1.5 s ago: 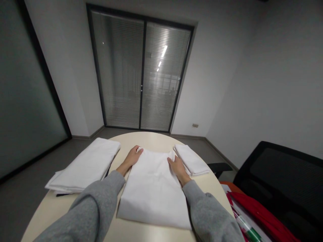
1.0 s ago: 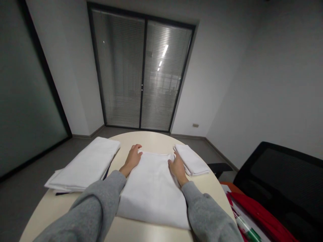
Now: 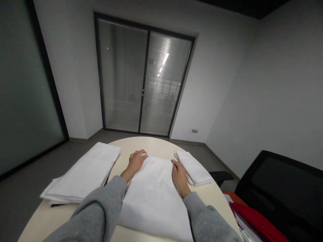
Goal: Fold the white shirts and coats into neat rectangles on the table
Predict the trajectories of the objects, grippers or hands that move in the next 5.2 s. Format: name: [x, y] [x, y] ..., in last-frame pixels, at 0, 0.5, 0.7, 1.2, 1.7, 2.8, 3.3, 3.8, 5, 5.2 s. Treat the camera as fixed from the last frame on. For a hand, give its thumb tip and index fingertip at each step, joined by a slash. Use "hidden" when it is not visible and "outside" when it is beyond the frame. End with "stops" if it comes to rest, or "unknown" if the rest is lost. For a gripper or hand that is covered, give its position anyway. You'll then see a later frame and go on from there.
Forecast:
white folded garment: [155, 192] [155, 194] [154, 193] [155, 192] [154, 190] [153, 196] outside outside outside outside
left hand: [146, 156]/[147, 156] [146, 156]/[147, 157] [146, 155]/[146, 156] [146, 155]/[146, 156] [154, 167]/[156, 159] unknown
right hand: [175, 166]/[171, 161] [174, 168]/[171, 163] [173, 167]/[170, 162] [173, 168]/[171, 160] [172, 170]/[172, 163] [180, 216]/[182, 198] outside [172, 226]/[174, 201] [149, 211]/[150, 187] [140, 229]/[146, 198]

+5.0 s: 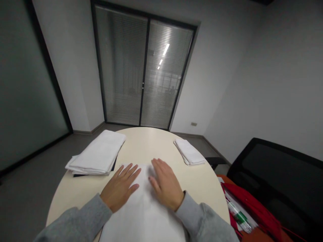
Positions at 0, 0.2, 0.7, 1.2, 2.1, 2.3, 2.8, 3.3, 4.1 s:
white folded garment: [143, 205] [143, 203] [143, 213] [145, 210] [143, 217] [142, 215] [141, 216] [144, 234] outside
left hand: [136, 186]/[141, 172] [135, 186]/[140, 172] [136, 179]/[138, 167] outside/[142, 229] [143, 203]/[150, 182] [140, 204]/[144, 185] outside/[128, 233] unknown
right hand: [152, 178]/[153, 163] [146, 191]/[149, 172] [158, 179]/[162, 166] outside/[139, 225] [140, 209]/[138, 187] [145, 209]/[145, 185] [166, 228]/[161, 201] outside outside

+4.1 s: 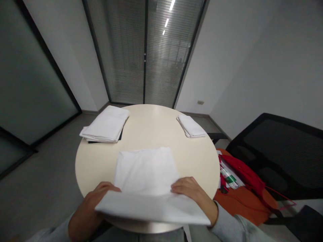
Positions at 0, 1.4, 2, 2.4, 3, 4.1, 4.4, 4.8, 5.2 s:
white folded garment: [149, 187] [144, 167] [143, 167] [148, 166] [146, 165] [143, 170] [140, 169] [142, 167] [152, 144]
left hand: [114, 196]/[119, 196] [119, 167]/[120, 158] [120, 160]/[120, 150] [146, 169]/[147, 151] [142, 168]/[149, 154] [129, 150]/[128, 153] [129, 154]/[131, 150] [114, 203]/[130, 159] [133, 148]/[136, 147]
right hand: [178, 204]/[171, 195] [172, 160]/[171, 155] [170, 161]/[169, 150] [169, 161]/[169, 151] [131, 166]/[136, 147] [162, 149]/[162, 150] [151, 173]/[149, 158] [159, 180]/[153, 157] [170, 144]/[167, 136]

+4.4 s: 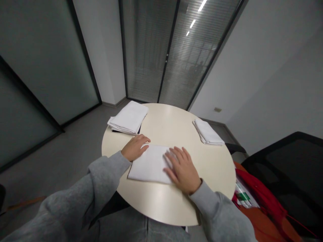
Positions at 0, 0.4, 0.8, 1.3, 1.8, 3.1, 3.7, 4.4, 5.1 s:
white folded garment: [156, 163] [159, 162] [171, 142] [173, 144] [166, 157] [170, 157] [168, 157] [167, 157] [166, 162]
left hand: [148, 147]/[150, 144] [132, 187]/[149, 152] [153, 142]/[156, 142] [157, 138]/[156, 135] [166, 154]/[170, 143] [161, 158]/[169, 153] [150, 172]/[161, 162] [165, 151]/[170, 144] [158, 148]/[156, 143]
right hand: [168, 169]/[166, 154] [173, 177]/[170, 155] [189, 145]/[186, 138] [193, 140]/[195, 135] [170, 157]/[171, 143] [190, 166]/[185, 161] [185, 180]/[179, 166] [167, 153]/[170, 143] [185, 159]/[185, 152]

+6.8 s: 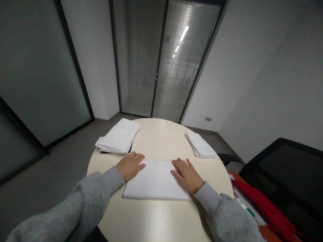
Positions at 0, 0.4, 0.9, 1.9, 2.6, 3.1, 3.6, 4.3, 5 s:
white folded garment: [157, 179] [156, 192] [154, 202] [158, 194] [209, 135] [198, 143] [198, 143] [204, 144] [204, 144]
left hand: [145, 165]/[145, 159] [143, 182]/[136, 171] [139, 189]/[134, 177] [132, 170]/[129, 159] [136, 173]/[133, 164] unknown
right hand: [172, 171]/[171, 163] [168, 176]/[168, 169] [150, 192]/[155, 181] [162, 191]/[161, 183] [209, 128]/[209, 131] [203, 137]/[207, 135] [198, 140]/[201, 136] [151, 163]/[149, 155] [153, 163]/[150, 156]

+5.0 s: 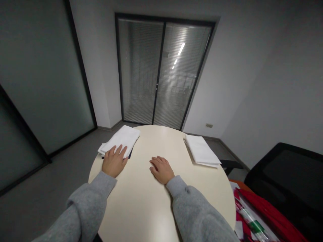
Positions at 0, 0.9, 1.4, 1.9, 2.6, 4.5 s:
white creased shirt: [121, 141] [146, 142] [164, 169] [161, 169] [161, 170] [163, 148]
left hand: [125, 157]/[126, 148] [130, 127]/[131, 128] [153, 151]/[152, 148] [159, 176]/[164, 165] [151, 169]/[154, 166] [156, 129]/[154, 131]
right hand: [152, 169]/[150, 162] [167, 154]/[173, 143] [184, 172]/[187, 163] [153, 161]/[155, 153] [183, 167]/[181, 159] [184, 142]/[181, 140]

